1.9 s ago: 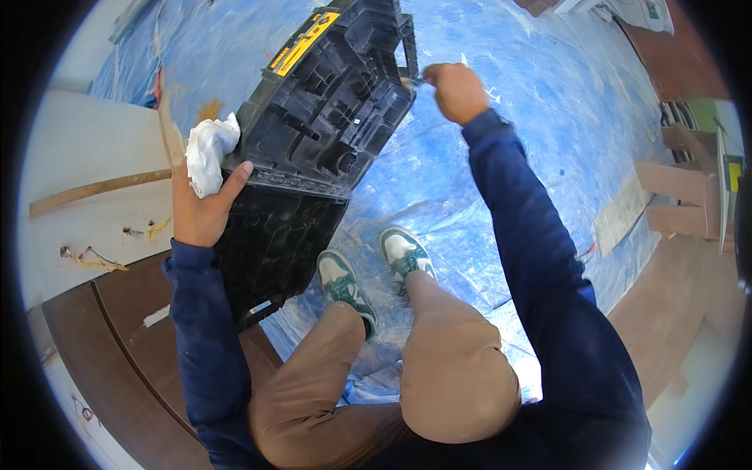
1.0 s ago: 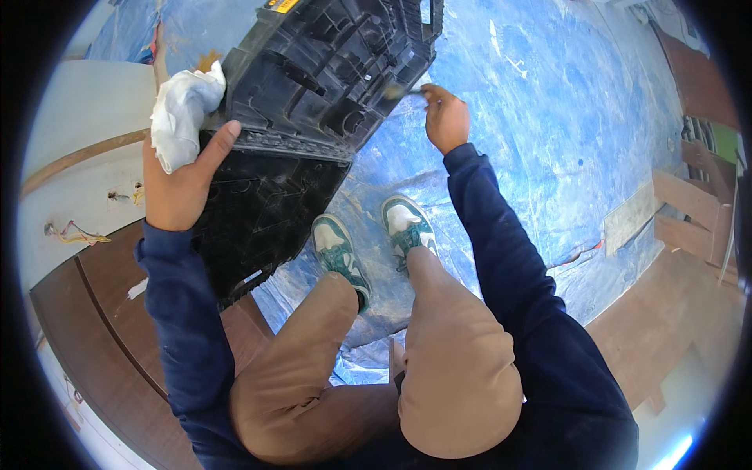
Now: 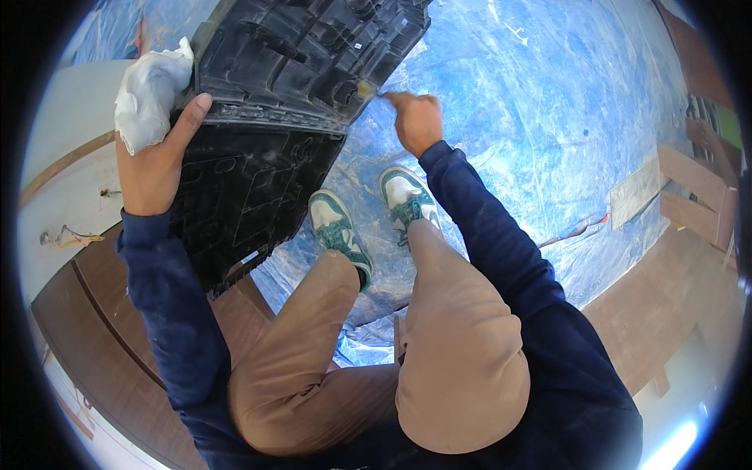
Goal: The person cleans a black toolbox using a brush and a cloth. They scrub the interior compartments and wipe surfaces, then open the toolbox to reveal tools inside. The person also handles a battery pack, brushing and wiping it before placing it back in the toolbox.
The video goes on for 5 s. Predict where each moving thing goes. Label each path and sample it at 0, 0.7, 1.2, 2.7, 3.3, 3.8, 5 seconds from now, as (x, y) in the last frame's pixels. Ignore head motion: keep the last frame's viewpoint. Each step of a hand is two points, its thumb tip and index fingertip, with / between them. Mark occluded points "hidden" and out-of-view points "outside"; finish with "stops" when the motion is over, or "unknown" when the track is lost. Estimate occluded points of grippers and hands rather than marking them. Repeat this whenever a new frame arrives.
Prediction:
paintbrush with yellow-tipped handle: (381, 94) (351, 111) (340, 87) (355, 52) (384, 5) (356, 14) (404, 10)
white cloth: (148, 96) (141, 104) (145, 102) (157, 93) (157, 98) (154, 97) (154, 132)
left hand: (202, 95)/(177, 65) (196, 102)/(168, 74) (202, 103)/(175, 73) (208, 92)/(185, 66) (206, 98)/(186, 69) (203, 96)/(182, 69) (189, 182)/(160, 117)
right hand: (396, 106)/(382, 98) (391, 131)/(381, 120) (372, 84)/(356, 76) (380, 74)/(368, 69) (419, 20)/(407, 14) (399, 34)/(377, 19) (452, 34)/(452, 33)

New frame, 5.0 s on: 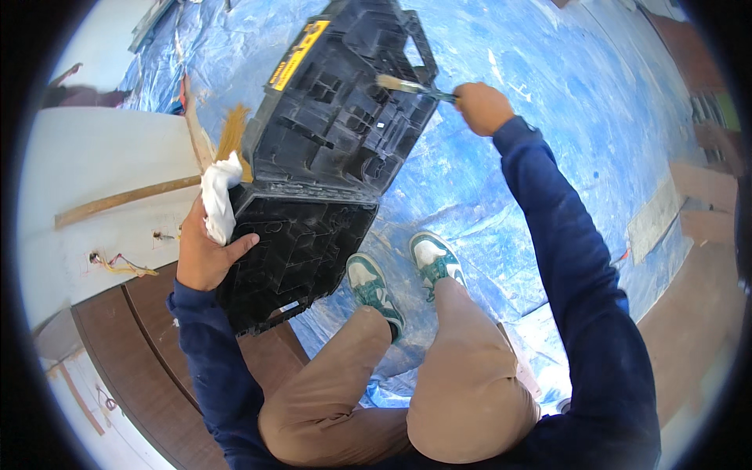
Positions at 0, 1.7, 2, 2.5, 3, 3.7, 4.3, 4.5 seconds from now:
black DeWalt toolbox: (320, 190) (374, 367) (415, 308) outside outside outside (311, 216) (307, 204)
paintbrush with yellow-tipped handle: (419, 89) (666, 151) (670, 150) (704, 193) (709, 191) hidden (461, 144) (428, 182)
white cloth: (219, 195) (139, 446) outside hidden hidden (65, 328) (140, 175) (153, 162)
left hand: (248, 239)/(223, 183) (152, 466)/(103, 430) outside unknown
right hand: (462, 108)/(462, 106) (633, 99)/(597, 102) (646, 110)/(622, 88) (686, 143)/(670, 117) (694, 132)/(664, 139) unknown

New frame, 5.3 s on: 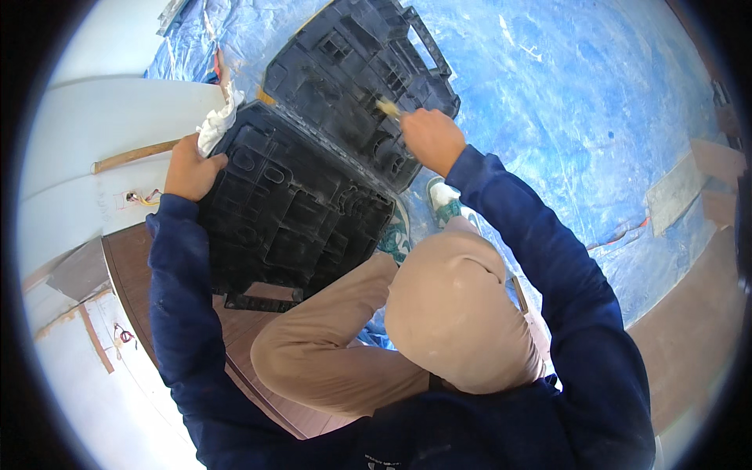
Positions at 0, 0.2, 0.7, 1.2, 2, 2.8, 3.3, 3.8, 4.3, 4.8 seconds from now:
black DeWalt toolbox: (334, 148) (333, 147) (335, 154) (332, 156) (277, 135) (226, 192) (263, 128) (285, 109) (287, 120) (288, 106)
paintbrush with yellow-tipped handle: (397, 115) (409, 85) (417, 91) (456, 83) outside hidden (480, 14) (401, 100) (393, 132) (361, 126)
white cloth: (217, 122) (216, 124) (218, 131) (220, 135) (127, 168) (72, 169) hidden (82, 119) (108, 117) (102, 131)
left hand: (218, 157)/(213, 133) (218, 162)/(212, 139) (220, 170)/(216, 153) (218, 171)/(212, 153) (148, 193)/(136, 160) (98, 216)/(85, 194) (66, 203)/(59, 175) (101, 175)/(99, 142) (116, 172)/(112, 126) (120, 184)/(109, 144)
right hand: (413, 133)/(409, 123) (430, 111)/(426, 103) (438, 110)/(433, 101) (477, 98)/(475, 100) (542, 5)/(523, 33) unknown

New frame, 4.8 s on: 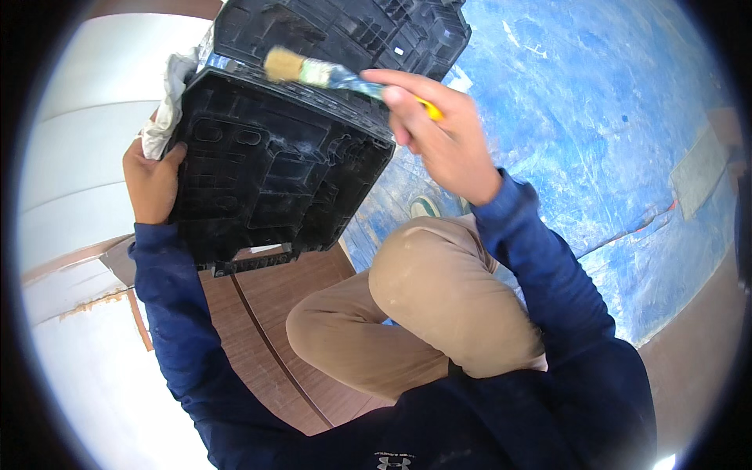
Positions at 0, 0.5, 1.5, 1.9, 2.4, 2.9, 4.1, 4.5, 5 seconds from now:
black DeWalt toolbox: (315, 96) (357, 108) (397, 134) (390, 140) (400, 154) (406, 141) (418, 141) (421, 144) (407, 135)
paintbrush with yellow-tipped handle: (350, 81) (483, 155) (521, 183) stops
white cloth: (168, 106) (245, 101) (338, 71) (381, 98) (365, 87) (461, 149) (505, 123) (478, 157) (444, 175)
left hand: (179, 146)/(172, 117) (243, 135)/(239, 103) (319, 117)/(317, 97) (314, 120)/(319, 104) (311, 116)/(317, 103) (318, 114)/(321, 109) (332, 109)/(330, 103) stops
right hand: (388, 106)/(370, 104) (500, 164)/(499, 170) (330, 67)/(322, 53) (383, 128)/(387, 109) (383, 118)/(366, 96) (478, 158)/(470, 141) (509, 132)/(513, 129) (484, 170)/(483, 167) (454, 169)/(459, 165)

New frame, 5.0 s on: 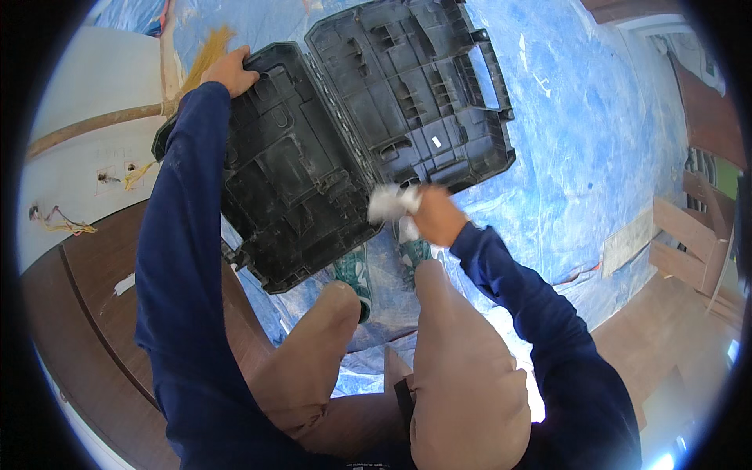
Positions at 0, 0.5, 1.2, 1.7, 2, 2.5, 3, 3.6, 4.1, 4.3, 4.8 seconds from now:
black DeWalt toolbox: (344, 127) (340, 141) (357, 146) (362, 139) (358, 141) (345, 149) (361, 111) hidden hidden hidden hidden
paintbrush with yellow-tipped handle: (492, 247) (492, 247) (492, 247) (492, 247) (492, 247) (485, 206) (542, 314) (600, 398) hidden (646, 386) (689, 188)
white cloth: (394, 207) (358, 17) (322, 156) (339, 159) (494, 189) (500, 242) (521, 370) (536, 428) (635, 364) (575, 340) (589, 234)
left hand: (251, 71)/(248, 49) (228, 87)/(227, 62) (243, 56)/(237, 49) (255, 57)/(250, 47) (234, 81)/(223, 57) (215, 103)/(222, 73) (201, 116)/(199, 78) unknown
right hand: (411, 205)/(416, 198) (384, 27)/(377, 15) (329, 186)/(323, 178) (352, 187)/(347, 182) (488, 186)/(498, 187) (495, 218)/(498, 215) (544, 340)/(556, 332) (572, 405)/(585, 389) (685, 343)/(681, 329) (638, 299)/(636, 280) (625, 180)/(614, 163)

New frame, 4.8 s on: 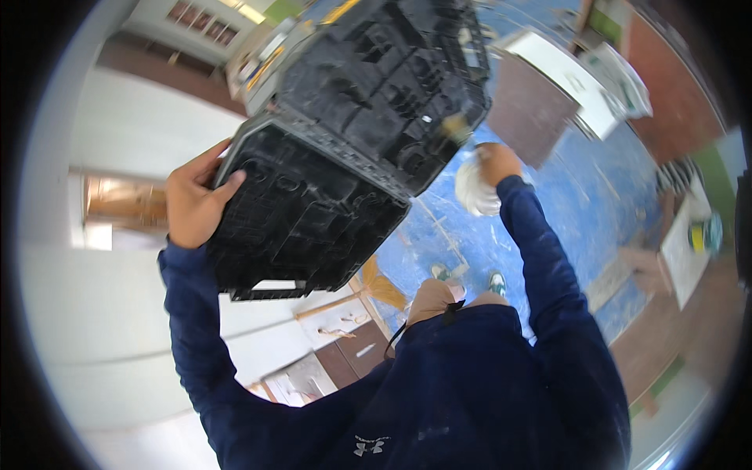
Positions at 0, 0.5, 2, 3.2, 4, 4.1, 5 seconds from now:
black DeWalt toolbox: (349, 153) (309, 185) (154, 202) (148, 261) (146, 278) (144, 281) (139, 310)
paintbrush with yellow-tipped handle: (468, 140) (550, 180) (206, 147) (158, 245) (174, 310) (179, 315) hidden
white cloth: (476, 188) (552, 215) (223, 145) (165, 240) (176, 297) (181, 303) (164, 319)
left hand: (238, 173)/(232, 140) (295, 221)/(286, 200) (156, 208)/(151, 213) (142, 255)/(141, 256) (135, 271)/(136, 275) (131, 274)/(133, 277) (128, 295)/(127, 303)
right hand: (474, 158)/(474, 155) (559, 190)/(567, 194) (216, 144)/(218, 143) (161, 241)/(162, 242) (175, 305)/(177, 307) (180, 310)/(182, 312) (161, 325)/(162, 327)

